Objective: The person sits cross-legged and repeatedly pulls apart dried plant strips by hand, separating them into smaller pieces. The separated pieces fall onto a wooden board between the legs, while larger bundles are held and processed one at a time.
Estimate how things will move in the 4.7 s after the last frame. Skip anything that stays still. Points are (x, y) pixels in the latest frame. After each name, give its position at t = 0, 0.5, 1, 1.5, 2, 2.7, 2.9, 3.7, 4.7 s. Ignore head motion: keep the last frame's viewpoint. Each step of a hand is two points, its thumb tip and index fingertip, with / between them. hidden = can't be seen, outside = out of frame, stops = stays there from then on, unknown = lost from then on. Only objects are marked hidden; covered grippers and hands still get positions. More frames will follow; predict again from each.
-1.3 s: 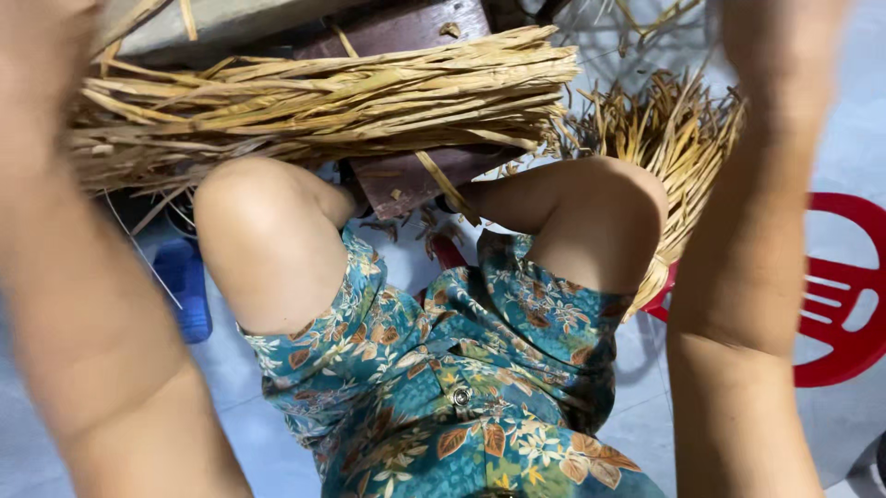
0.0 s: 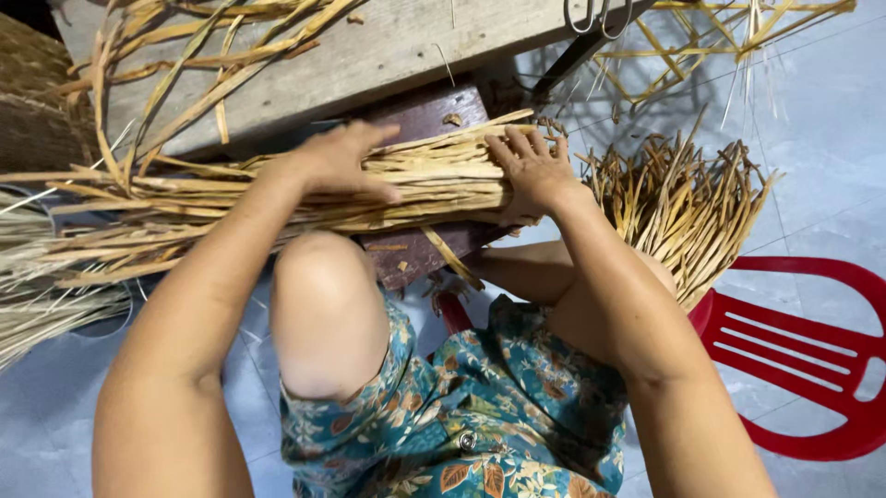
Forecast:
small bunch of dried plant strips: hidden hidden outside (485, 89) (469, 108) (426, 96) (419, 99) (420, 112) (462, 122)
right hand: (504, 227)/(491, 133) (481, 223)/(462, 132) (451, 186)/(448, 104) (517, 17)/(487, 12) (446, 112)/(435, 115) (403, 148)/(383, 147) (411, 143)/(402, 131) (410, 207)/(417, 154) (513, 64)/(523, 43)

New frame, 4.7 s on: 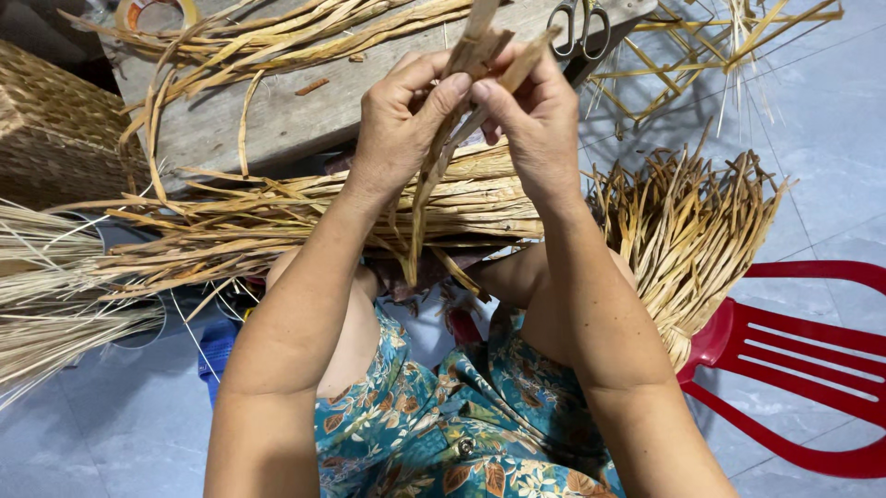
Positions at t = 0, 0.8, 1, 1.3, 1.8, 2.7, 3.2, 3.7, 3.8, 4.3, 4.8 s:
small bunch of dried plant strips: (443, 138) (445, 145) (440, 146) (437, 150) (459, 145) (498, 143) (558, 128) (422, 185) (394, 187) (386, 182) (374, 186)
left hand: (460, 83)/(470, 62) (441, 46)/(477, 57) (435, 48)/(469, 39) (435, 43)/(448, 47) (435, 42)/(443, 34) (510, 174)/(496, 91) (249, 143)/(249, 135) (411, 238)/(422, 142) (445, 242)/(462, 144) (439, 249)/(454, 156) (445, 250)/(458, 159)
right hand: (484, 84)/(494, 66) (440, 122)/(443, 107) (431, 133)/(423, 114) (435, 121)/(439, 107) (464, 87)/(471, 78) (559, 80)/(554, 88) unknown

